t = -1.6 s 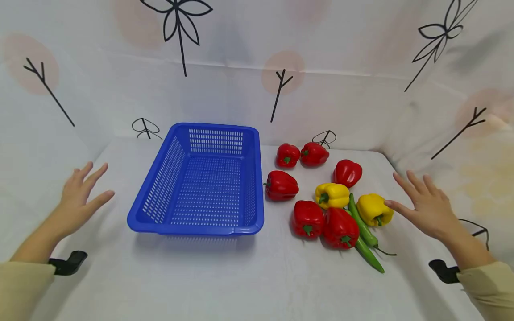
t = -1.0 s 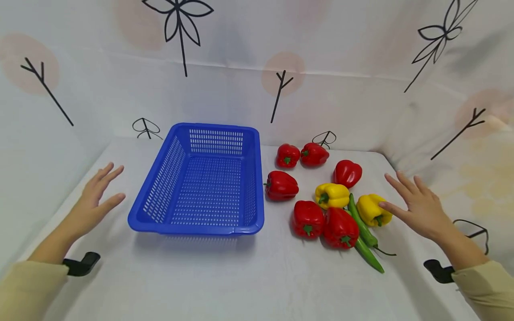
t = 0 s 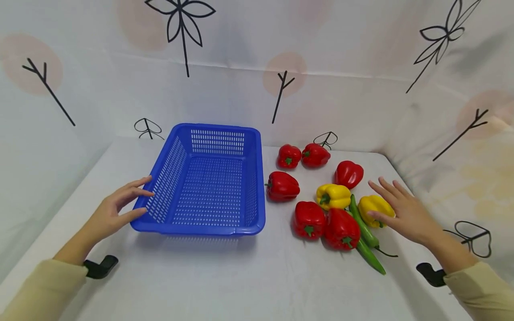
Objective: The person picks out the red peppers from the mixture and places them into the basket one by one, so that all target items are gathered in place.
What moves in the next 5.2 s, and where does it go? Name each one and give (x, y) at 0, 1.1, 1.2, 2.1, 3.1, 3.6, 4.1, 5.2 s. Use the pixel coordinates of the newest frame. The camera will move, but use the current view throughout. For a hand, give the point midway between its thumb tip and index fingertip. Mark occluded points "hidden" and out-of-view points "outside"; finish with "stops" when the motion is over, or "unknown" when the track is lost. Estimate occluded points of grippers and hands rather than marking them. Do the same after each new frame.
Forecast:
red bell pepper: (341, 230) (341, 230) (341, 230) (341, 230) (342, 232) (344, 226) (349, 216) (332, 197)
right hand: (378, 198) (358, 215) (356, 216) (345, 230) (345, 231) (347, 226) (353, 217) (337, 197)

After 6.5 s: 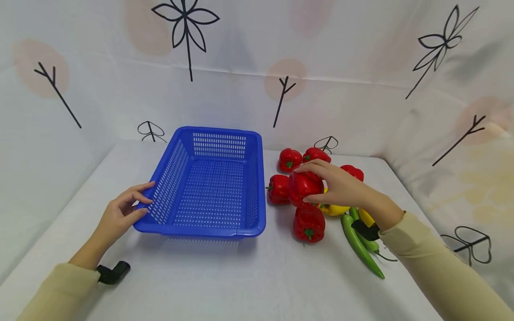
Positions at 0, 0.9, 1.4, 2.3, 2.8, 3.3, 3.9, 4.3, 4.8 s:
red bell pepper: (306, 188) (277, 180) (265, 174) (244, 166) (229, 162) (217, 159) (205, 160) (201, 165) (199, 174)
right hand: (308, 188) (279, 177) (267, 172) (246, 162) (229, 159) (217, 156) (205, 157) (200, 162) (198, 171)

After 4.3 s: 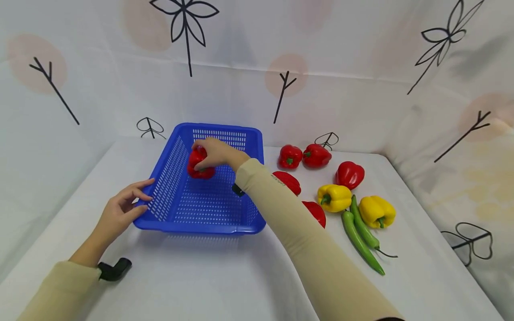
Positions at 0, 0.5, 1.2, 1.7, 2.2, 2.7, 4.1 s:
red bell pepper: (202, 162) (200, 172) (193, 169) stops
right hand: (201, 159) (198, 168) (201, 162) (202, 162) (196, 162) (192, 168) (237, 187)

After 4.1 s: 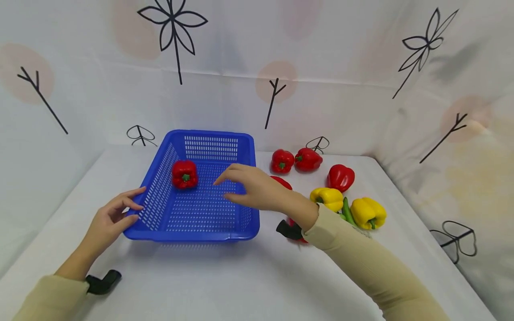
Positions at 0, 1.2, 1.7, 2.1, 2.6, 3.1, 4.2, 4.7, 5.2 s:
red bell pepper: (299, 228) (299, 228) (299, 228) (299, 228) (299, 228) (302, 225) (302, 223) (300, 220) (300, 214)
right hand: (227, 192) (273, 203) (289, 209) (296, 212) (302, 219) (305, 223) (303, 219) (302, 215) (302, 207)

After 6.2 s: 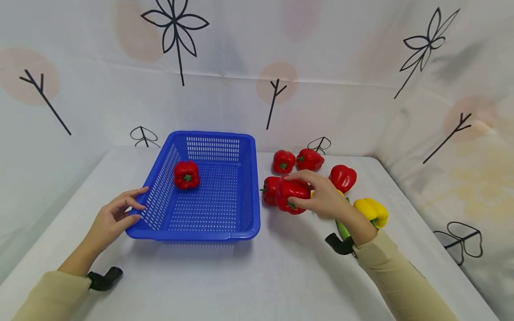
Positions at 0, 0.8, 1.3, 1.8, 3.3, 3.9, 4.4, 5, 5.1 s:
red bell pepper: (293, 195) (281, 182) (273, 177) (265, 173) (230, 159) (219, 157) (212, 161) (213, 176) (213, 176)
right hand: (295, 192) (283, 178) (273, 173) (266, 168) (228, 153) (218, 151) (211, 155) (212, 171) (212, 173)

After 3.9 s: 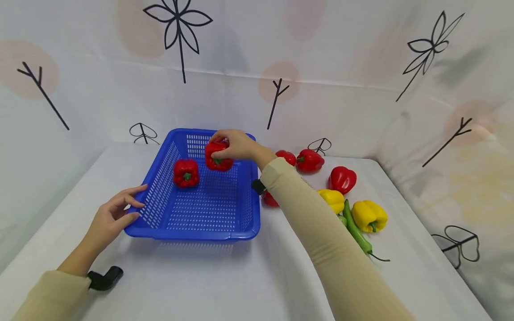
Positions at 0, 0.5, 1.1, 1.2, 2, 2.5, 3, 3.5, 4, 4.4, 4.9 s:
red bell pepper: (219, 156) (213, 160) (213, 175) stops
right hand: (218, 150) (211, 154) (212, 170) (212, 172) (218, 168) (218, 163) (230, 164) (240, 170) (255, 173) (265, 177) (275, 183)

